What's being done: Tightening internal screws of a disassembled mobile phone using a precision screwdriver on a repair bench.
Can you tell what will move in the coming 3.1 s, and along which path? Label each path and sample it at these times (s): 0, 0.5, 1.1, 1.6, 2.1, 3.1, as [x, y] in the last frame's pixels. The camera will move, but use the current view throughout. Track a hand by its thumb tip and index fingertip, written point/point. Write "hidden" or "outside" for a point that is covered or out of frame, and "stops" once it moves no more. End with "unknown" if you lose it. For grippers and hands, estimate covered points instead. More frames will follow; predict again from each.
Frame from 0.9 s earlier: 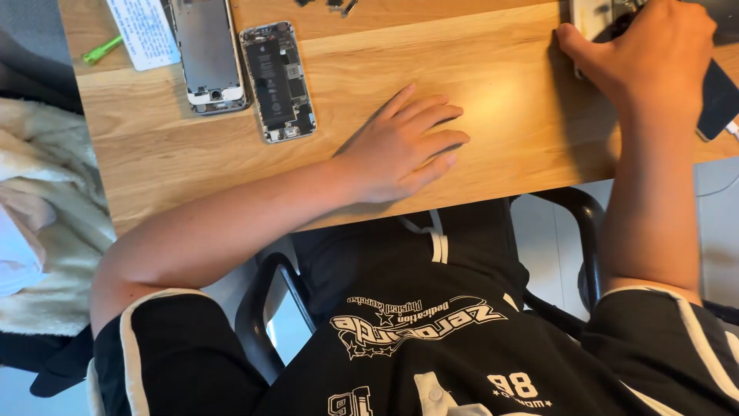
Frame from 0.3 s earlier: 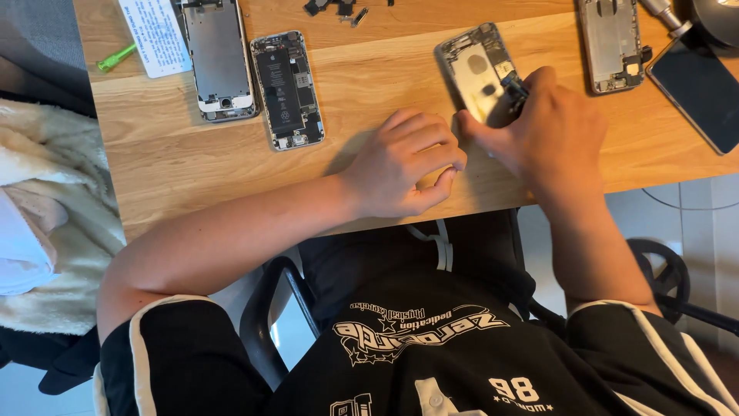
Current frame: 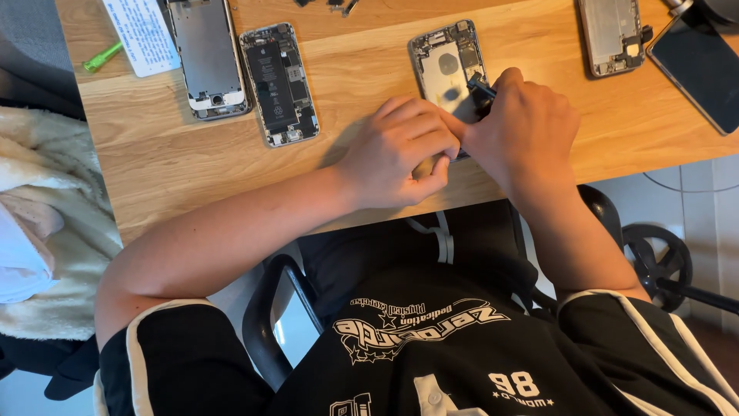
open silver phone chassis without battery: [453, 86] [447, 93] [449, 96] [451, 110] stops
black precision screwdriver: [484, 90] [528, 49] [438, 15] [441, 24] [441, 29] [447, 39]
left hand: [444, 155]/[446, 157] [456, 159]/[480, 117] [452, 163]/[475, 127] [454, 161]/[481, 119] [455, 162]/[480, 121] [443, 116]/[421, 52]
right hand: [432, 109]/[512, 110] [534, 33]/[525, 54] [446, 0]/[438, 4] [439, 35]/[449, 0] [439, 38]/[449, 9] [440, 54]/[469, 21]

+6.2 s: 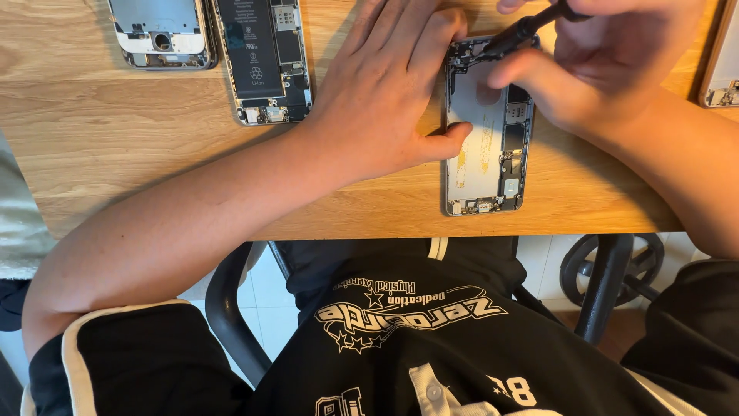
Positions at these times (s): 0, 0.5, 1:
black precision screwdriver: [522, 30] [526, 30] [513, 16]
right hand: [493, 73]/[590, 4] [544, 29]/outside [505, 42]/outside

